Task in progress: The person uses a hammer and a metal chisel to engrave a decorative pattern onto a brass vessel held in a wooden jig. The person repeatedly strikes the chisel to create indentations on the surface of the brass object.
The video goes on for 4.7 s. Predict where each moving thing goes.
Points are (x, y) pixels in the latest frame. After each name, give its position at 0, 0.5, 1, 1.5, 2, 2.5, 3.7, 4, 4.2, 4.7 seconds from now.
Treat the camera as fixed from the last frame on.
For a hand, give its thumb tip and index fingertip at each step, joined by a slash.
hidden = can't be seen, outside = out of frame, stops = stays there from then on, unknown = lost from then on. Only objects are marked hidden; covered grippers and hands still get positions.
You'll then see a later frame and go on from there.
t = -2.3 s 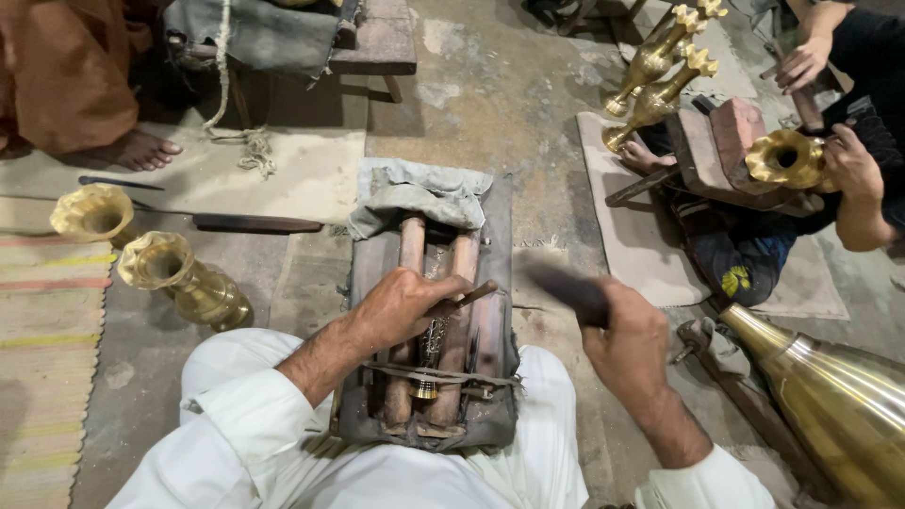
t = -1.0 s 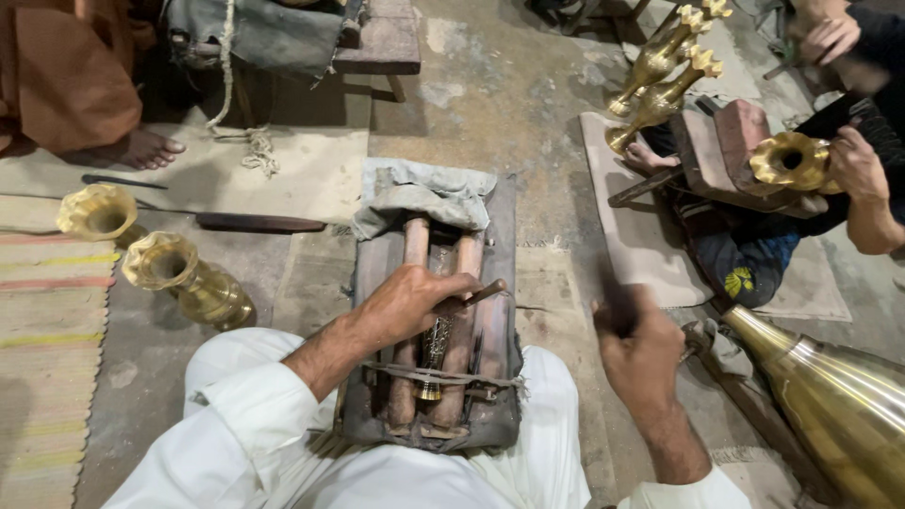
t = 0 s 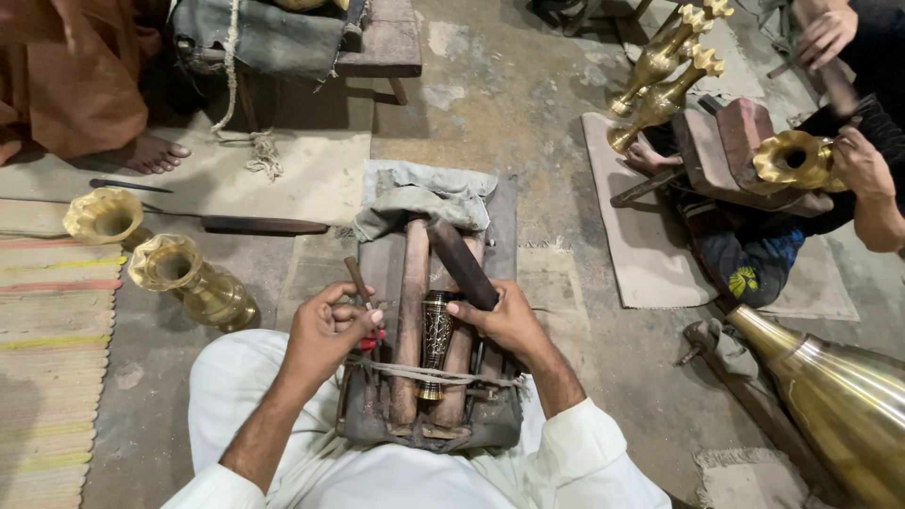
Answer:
dark wooden bar mallet: (474, 279) (462, 281) (532, 318) (589, 315) (600, 311) (583, 329) (556, 316) (572, 280) (581, 265) (584, 281)
thin metal chisel: (363, 293) (388, 285) (473, 300) (477, 302) (478, 305) (478, 308) (449, 306) (451, 298) stops
left hand: (375, 316)/(371, 292) (400, 314)/(398, 290) (458, 316)/(473, 292) (459, 316)/(479, 290) (463, 314)/(483, 292) (456, 313)/(480, 295) (445, 319)/(446, 294) (450, 314)/(448, 289) stops
right hand: (446, 308)/(450, 297) (436, 313)/(443, 302) (507, 338)/(514, 309) (585, 329)/(594, 303) (585, 323)/(599, 303) (581, 333)/(591, 307) (544, 329)/(556, 306) (569, 280)/(569, 259) (576, 274)/(576, 246) (588, 292)/(572, 259)

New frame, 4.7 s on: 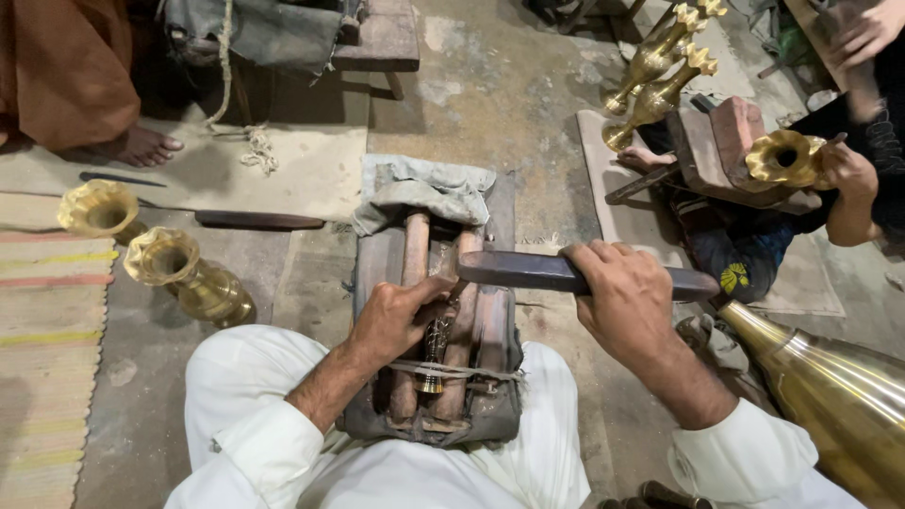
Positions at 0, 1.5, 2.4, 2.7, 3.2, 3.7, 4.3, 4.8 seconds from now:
dark wooden bar mallet: (583, 276) (564, 280) (569, 250) (564, 243) (565, 247) (551, 229) (452, 285) (488, 281)
thin metal chisel: (452, 294) (433, 294) (434, 290) (438, 290) (439, 295) (430, 288) (378, 297) (421, 305)
left hand: (449, 308)/(452, 282) (442, 316)/(434, 288) (440, 311)/(433, 285) (439, 312)/(434, 288) (439, 313)/(435, 288) (437, 308)/(433, 285) (397, 317)/(386, 294) (431, 321)/(424, 304)
right hand: (587, 287)/(570, 254) (558, 295)/(550, 262) (564, 258)/(546, 231) (566, 256)/(553, 228) (576, 260)/(557, 239) (553, 242)/(537, 216) (432, 308)/(453, 284) (469, 307)/(468, 290)

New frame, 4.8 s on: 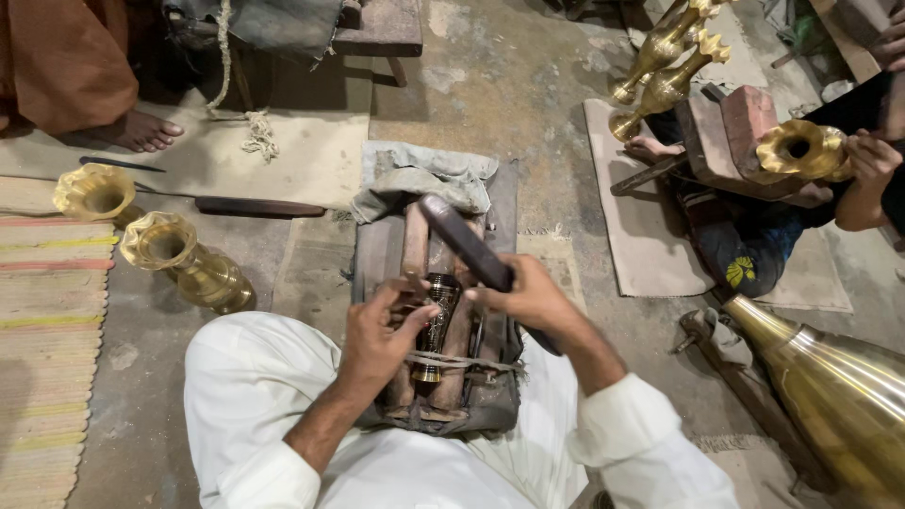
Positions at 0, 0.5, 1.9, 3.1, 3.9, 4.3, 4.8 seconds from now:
dark wooden bar mallet: (489, 271) (538, 274) (558, 244) (564, 242) (454, 280) (480, 275) (545, 308)
thin metal chisel: (421, 294) (435, 297) (431, 310) (427, 311) (346, 314) (405, 317) (450, 317)
left hand: (431, 311)/(424, 294) (441, 315)/(434, 291) (437, 316)/(435, 287) (435, 317)/(428, 294) (367, 341)/(358, 311) (417, 328)/(417, 297) (449, 331)/(451, 303)
right hand: (469, 297)/(469, 280) (548, 286)/(538, 257) (561, 258)/(557, 234) (572, 253)/(550, 224) (419, 297)/(449, 274) (457, 305)/(476, 285) (529, 327)/(541, 304)

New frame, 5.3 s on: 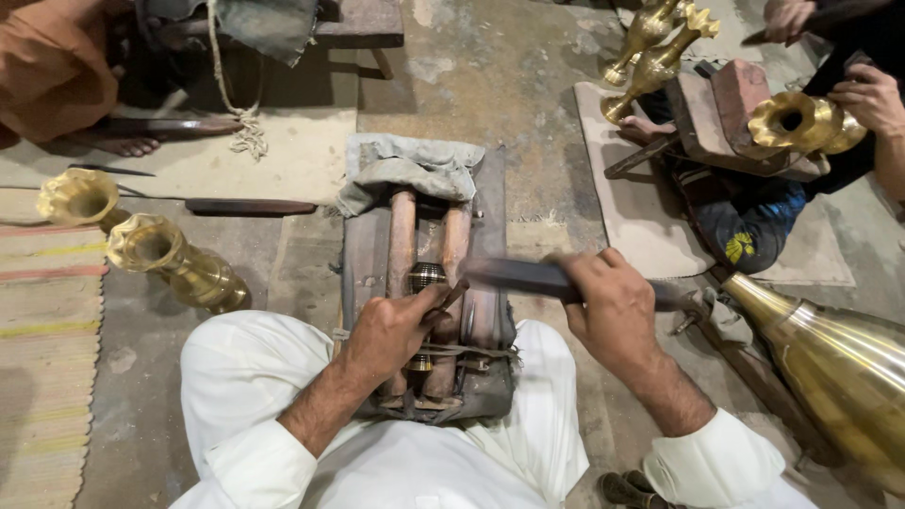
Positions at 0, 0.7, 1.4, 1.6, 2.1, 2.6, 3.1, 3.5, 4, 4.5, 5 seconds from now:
dark wooden bar mallet: (568, 283) (573, 278) (567, 272) (572, 270) (568, 249) (574, 272) (578, 274) (578, 281) (570, 259) (571, 266) (569, 257)
right hand: (574, 296)/(555, 254) (574, 285)/(563, 248) (568, 285)/(561, 251) (571, 276)/(553, 242) (571, 273)/(560, 236) (579, 278)/(570, 241) (579, 284)/(569, 252) (580, 295)/(559, 263) (558, 271)/(563, 241) (573, 276)/(554, 242) (579, 277)/(563, 245)

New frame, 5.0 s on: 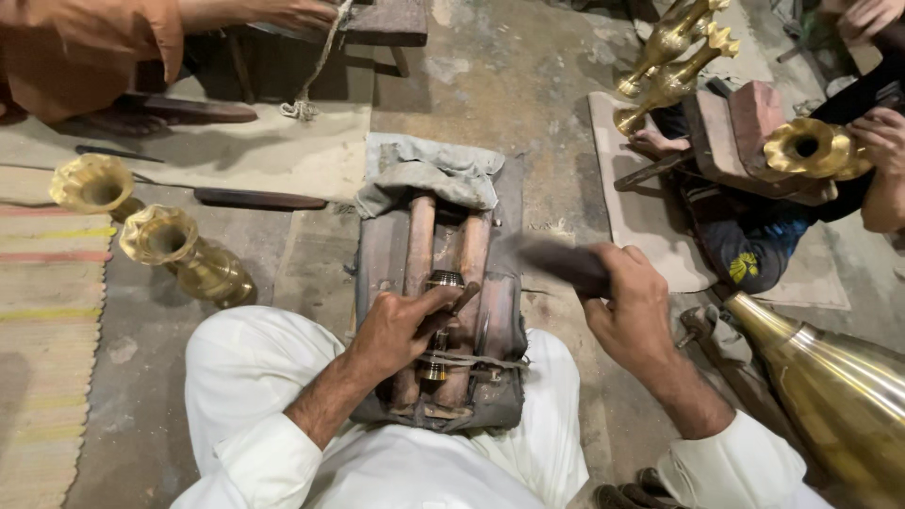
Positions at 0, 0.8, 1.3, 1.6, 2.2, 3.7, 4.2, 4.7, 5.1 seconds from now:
dark wooden bar mallet: (583, 270) (552, 305) (560, 260) (578, 259) (582, 277) (581, 262) (590, 265) (575, 273) (583, 271)
thin metal chisel: (458, 303) (439, 292) (446, 288) (444, 288) (445, 292) (452, 292) (454, 289) (450, 293) (452, 302)
left hand: (447, 322)/(457, 291) (445, 313)/(439, 286) (444, 308)/(439, 277) (444, 310)/(440, 281) (443, 312)/(442, 282) (448, 308)/(450, 280) (447, 307)/(450, 278) (446, 309)/(447, 283) (446, 316)/(450, 285)
right hand: (591, 290)/(577, 257) (536, 331)/(536, 303) (572, 283)/(555, 239) (585, 272)/(569, 244) (583, 283)/(569, 258) (579, 262)/(574, 243) (594, 272)/(585, 243) (582, 285)/(574, 257) (583, 274)/(574, 252)

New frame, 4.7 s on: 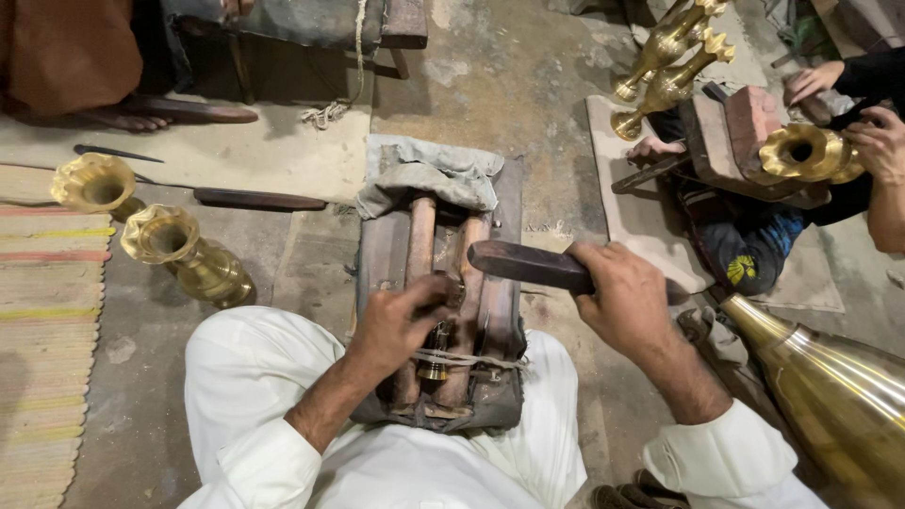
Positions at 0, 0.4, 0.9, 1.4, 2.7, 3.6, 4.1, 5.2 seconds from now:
dark wooden bar mallet: (574, 274) (581, 272) (576, 265) (587, 277) (583, 281) (573, 286) (596, 262) (549, 402)
thin metal chisel: (450, 294) (451, 303) (457, 299) (457, 300) (461, 312) (462, 309) (462, 308) (366, 286)
left hand: (446, 310)/(447, 284) (445, 317)/(450, 286) (446, 315)/(455, 285) (442, 315)/(457, 284) (438, 335)/(459, 297) (439, 331)/(461, 294) (447, 326)/(461, 294) (383, 311)/(377, 283)
right hand: (581, 286)/(573, 258) (582, 276)/(573, 253) (585, 276)/(580, 250) (591, 284)/(581, 259) (572, 294)/(577, 270) (579, 290)/(574, 264) (586, 289)/(578, 268) (527, 384)/(530, 387)

